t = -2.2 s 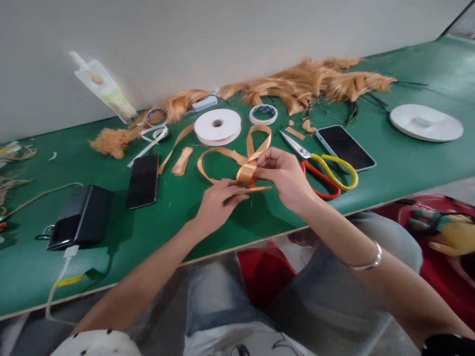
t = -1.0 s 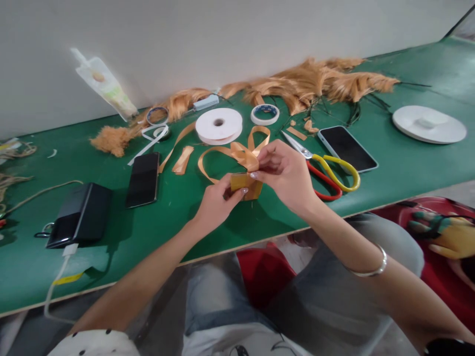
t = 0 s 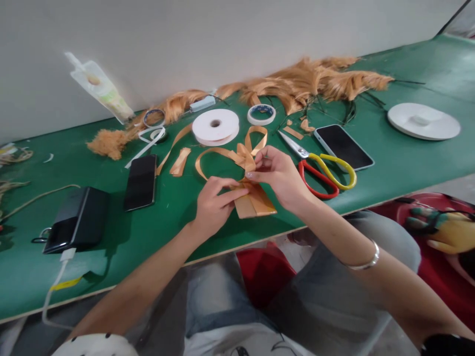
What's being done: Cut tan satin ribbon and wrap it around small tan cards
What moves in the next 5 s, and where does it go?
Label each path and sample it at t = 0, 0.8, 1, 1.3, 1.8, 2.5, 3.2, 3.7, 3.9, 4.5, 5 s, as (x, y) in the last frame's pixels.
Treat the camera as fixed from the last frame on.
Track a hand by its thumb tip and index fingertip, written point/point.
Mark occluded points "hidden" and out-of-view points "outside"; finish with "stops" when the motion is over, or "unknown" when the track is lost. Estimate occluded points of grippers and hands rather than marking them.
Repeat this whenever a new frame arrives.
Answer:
small tan card: (254, 201) (241, 184) (241, 187) (246, 188) (251, 199) (247, 184) (239, 186) (245, 191) (245, 194) (244, 184) (242, 185)
long tan satin ribbon strip: (247, 166) (241, 168) (240, 171) (248, 162) (245, 171) (245, 167) (241, 178) (246, 159) (244, 164) stops
left hand: (237, 190)/(249, 192) (239, 185)/(234, 193) (240, 184)/(232, 195) (231, 183)/(234, 179) (238, 193)/(250, 192) (241, 188)/(242, 185) (236, 185)/(236, 183) (236, 191)/(242, 181) (234, 186)/(241, 185) (236, 186)/(238, 184) (237, 187)/(237, 177)
right hand: (245, 176)/(259, 164) (246, 174)/(258, 163) (245, 177)/(255, 165) (253, 168)/(268, 154) (247, 173)/(250, 166) (253, 159)/(255, 176) (244, 174)/(242, 165) (250, 169)/(257, 157) (246, 173)/(252, 164) (245, 164)/(254, 170) (246, 173)/(250, 167)

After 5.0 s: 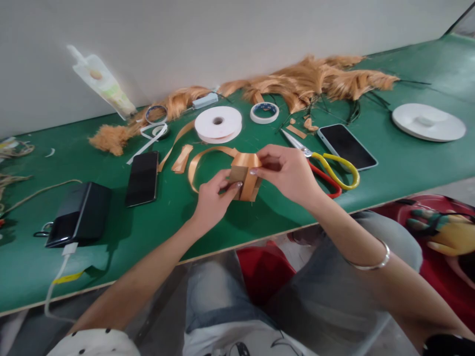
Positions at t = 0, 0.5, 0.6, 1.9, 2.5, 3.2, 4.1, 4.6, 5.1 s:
small tan card: (245, 183) (245, 194) (248, 198) (240, 181) (253, 192) (253, 189) (246, 183) (246, 190) (251, 189)
long tan satin ribbon strip: (246, 163) (249, 164) (248, 166) (240, 174) (251, 167) (245, 170) (245, 170) (249, 162) (243, 171)
left hand: (239, 184)/(239, 175) (235, 189)/(246, 186) (237, 190)/(247, 189) (240, 183)/(239, 187) (237, 187)/(250, 184) (237, 187)/(247, 185) (241, 183)/(229, 198) (235, 186)/(244, 165) (240, 188)/(250, 190)
right hand: (249, 171)/(253, 165) (251, 175)/(257, 167) (249, 176)/(256, 171) (249, 176)/(243, 176) (252, 168)/(256, 164) (253, 171)/(253, 178) (251, 170)/(251, 167) (251, 170)/(255, 159) (250, 174)/(252, 176)

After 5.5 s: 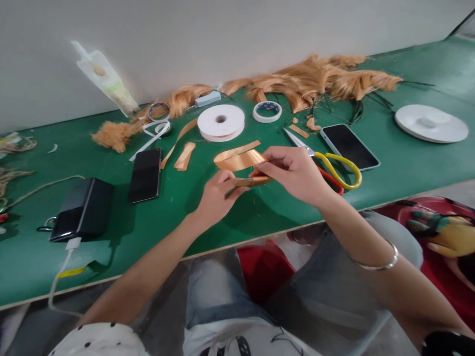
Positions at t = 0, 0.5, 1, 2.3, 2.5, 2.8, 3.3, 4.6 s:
small tan card: (251, 181) (252, 184) (250, 192) (250, 180) (249, 181) (251, 182) (251, 194) (244, 179)
long tan satin ribbon strip: (243, 161) (245, 172) (244, 171) (249, 169) (249, 168) (250, 169) (245, 170) (260, 181)
left hand: (245, 185)/(246, 185) (246, 184)/(241, 189) (241, 183)/(251, 176) (240, 182)/(240, 187) (240, 182)/(238, 189) (239, 177)/(243, 178) (240, 188)/(255, 182) (239, 182)/(241, 181)
right hand: (255, 166)/(260, 175) (258, 174)/(254, 165) (260, 172)/(262, 163) (259, 161)/(258, 168) (257, 163)/(255, 166) (260, 164)/(259, 159) (252, 171)/(253, 166) (250, 171)/(250, 167)

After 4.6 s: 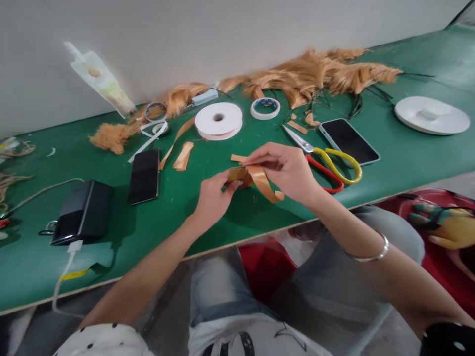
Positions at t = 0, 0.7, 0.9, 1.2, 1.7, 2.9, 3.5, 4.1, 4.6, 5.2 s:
small tan card: (243, 177) (248, 181) (239, 175) (233, 169) (224, 164) (213, 159) (218, 165) (230, 178) (239, 178) (244, 182)
long tan satin ribbon strip: (259, 179) (258, 179) (252, 180) (247, 182) (238, 182) (226, 168) (224, 181) (223, 169) (237, 161) (246, 163)
left hand: (239, 180)/(241, 179) (249, 183)/(242, 190) (242, 175)/(241, 178) (238, 169)/(237, 168) (230, 163)/(229, 165) (220, 158)/(215, 158) (221, 172)/(224, 159) (237, 183)/(239, 172) (243, 179)/(231, 162) (245, 185)/(237, 168)
right hand: (249, 168)/(248, 165) (257, 163)/(245, 163) (255, 166)/(240, 168) (248, 172)/(233, 179) (242, 180)/(230, 184) (234, 184)/(240, 195) (243, 177)/(243, 182) (242, 170)/(245, 176) (251, 154)/(246, 149) (250, 160)/(250, 159)

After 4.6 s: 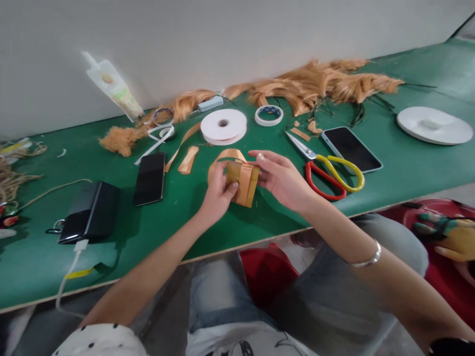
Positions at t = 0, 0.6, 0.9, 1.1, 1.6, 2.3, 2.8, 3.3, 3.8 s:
small tan card: (242, 183) (247, 187) (247, 186) (245, 185) (233, 175) (225, 171) (216, 166) stops
long tan satin ribbon strip: (240, 166) (249, 168) (248, 173) (257, 183) (238, 192) (232, 188) (226, 179) stops
left hand: (246, 184)/(235, 166) (248, 190)/(240, 173) (249, 186)/(240, 171) (248, 186)/(241, 171) (238, 173)/(227, 163) (227, 171)/(227, 161) (222, 165)/(213, 154) stops
right hand: (255, 160)/(250, 155) (253, 166)/(253, 165) (258, 164)/(255, 164) (259, 166)/(253, 165) (242, 189)/(227, 190) (235, 198)/(227, 198) (228, 194)/(234, 189) (233, 190)/(237, 196) (232, 200)/(236, 201)

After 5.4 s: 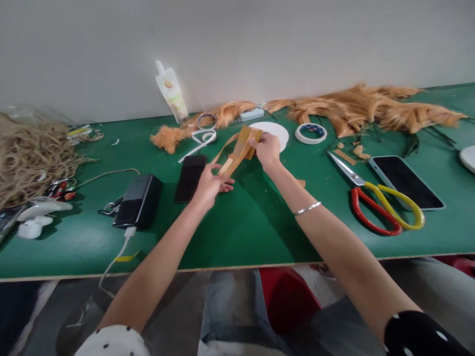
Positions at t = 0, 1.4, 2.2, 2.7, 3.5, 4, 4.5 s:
small tan card: (247, 143) (248, 142) (246, 142) (247, 142) (247, 142) (247, 142) (257, 135)
long tan satin ribbon strip: (237, 153) (243, 152) (244, 148) (245, 149) (242, 153) (242, 153) (254, 141)
left hand: (229, 175)/(222, 169) (247, 178)/(249, 171) (251, 173)/(247, 168) (249, 169)/(247, 165) (249, 170)/(248, 169) (248, 170)/(248, 169) (244, 154)/(247, 150)
right hand: (250, 141)/(253, 144) (251, 143)/(255, 145) (250, 144)/(255, 146) (250, 143)/(255, 145) (250, 143)/(255, 146) (250, 143)/(255, 145) (261, 136)/(264, 138)

